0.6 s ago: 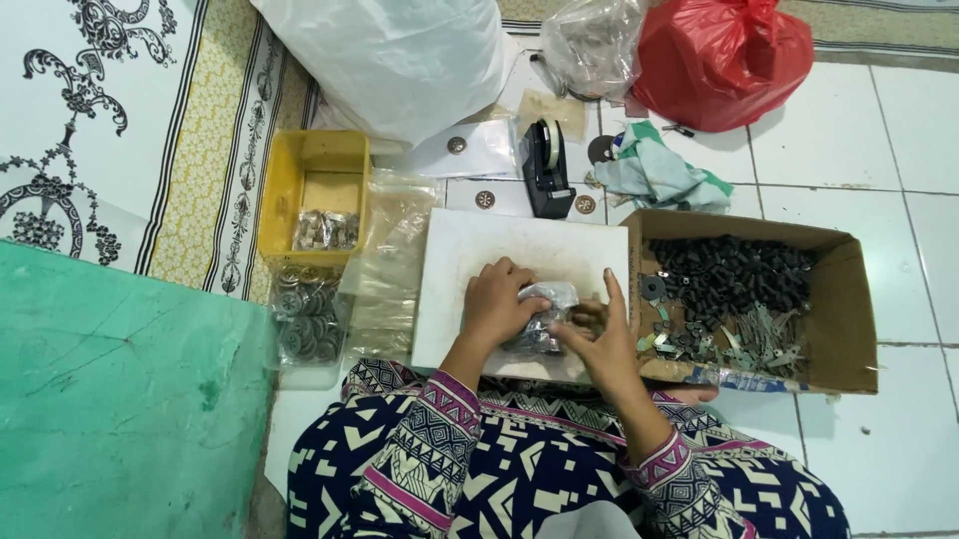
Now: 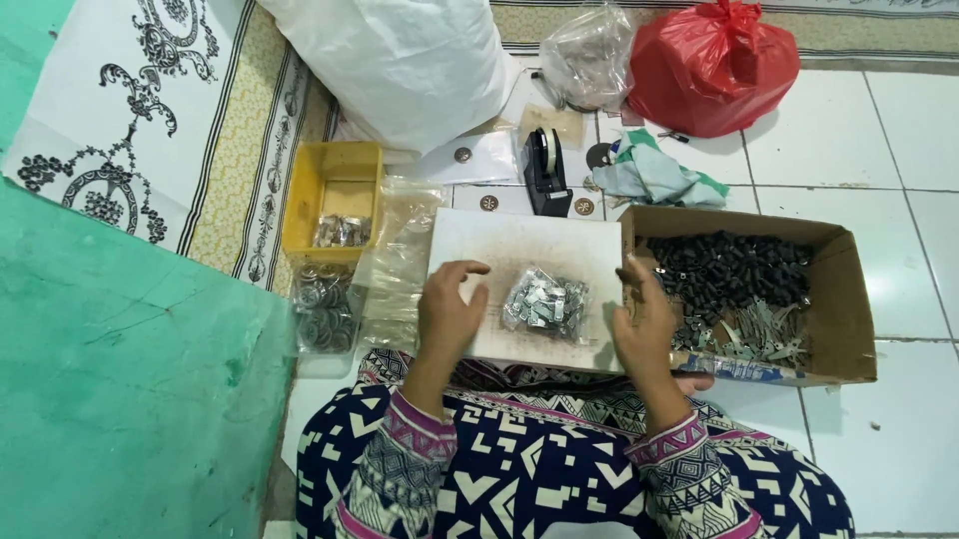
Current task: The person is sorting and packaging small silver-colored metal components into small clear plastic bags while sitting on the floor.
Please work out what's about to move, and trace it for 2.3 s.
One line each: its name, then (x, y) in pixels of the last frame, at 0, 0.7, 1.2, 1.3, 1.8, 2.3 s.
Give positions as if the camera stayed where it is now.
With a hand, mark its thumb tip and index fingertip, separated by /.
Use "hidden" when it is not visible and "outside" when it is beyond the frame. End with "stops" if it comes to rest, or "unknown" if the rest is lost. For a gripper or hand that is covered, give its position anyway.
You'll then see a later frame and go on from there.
small clear plastic bag of silver metal parts: (545, 304) (547, 298) (543, 304) (540, 305) (472, 252) (333, 209)
left hand: (480, 293)/(485, 275) (550, 322)/(522, 303) (527, 293)/(512, 288) (525, 288)/(509, 278) (453, 255)/(420, 219) (298, 212)/(281, 203)
right hand: (618, 311)/(623, 258) (558, 320)/(598, 270) (556, 301)/(582, 277) (554, 304)/(558, 313) (474, 262)/(488, 241) (337, 213)/(356, 193)

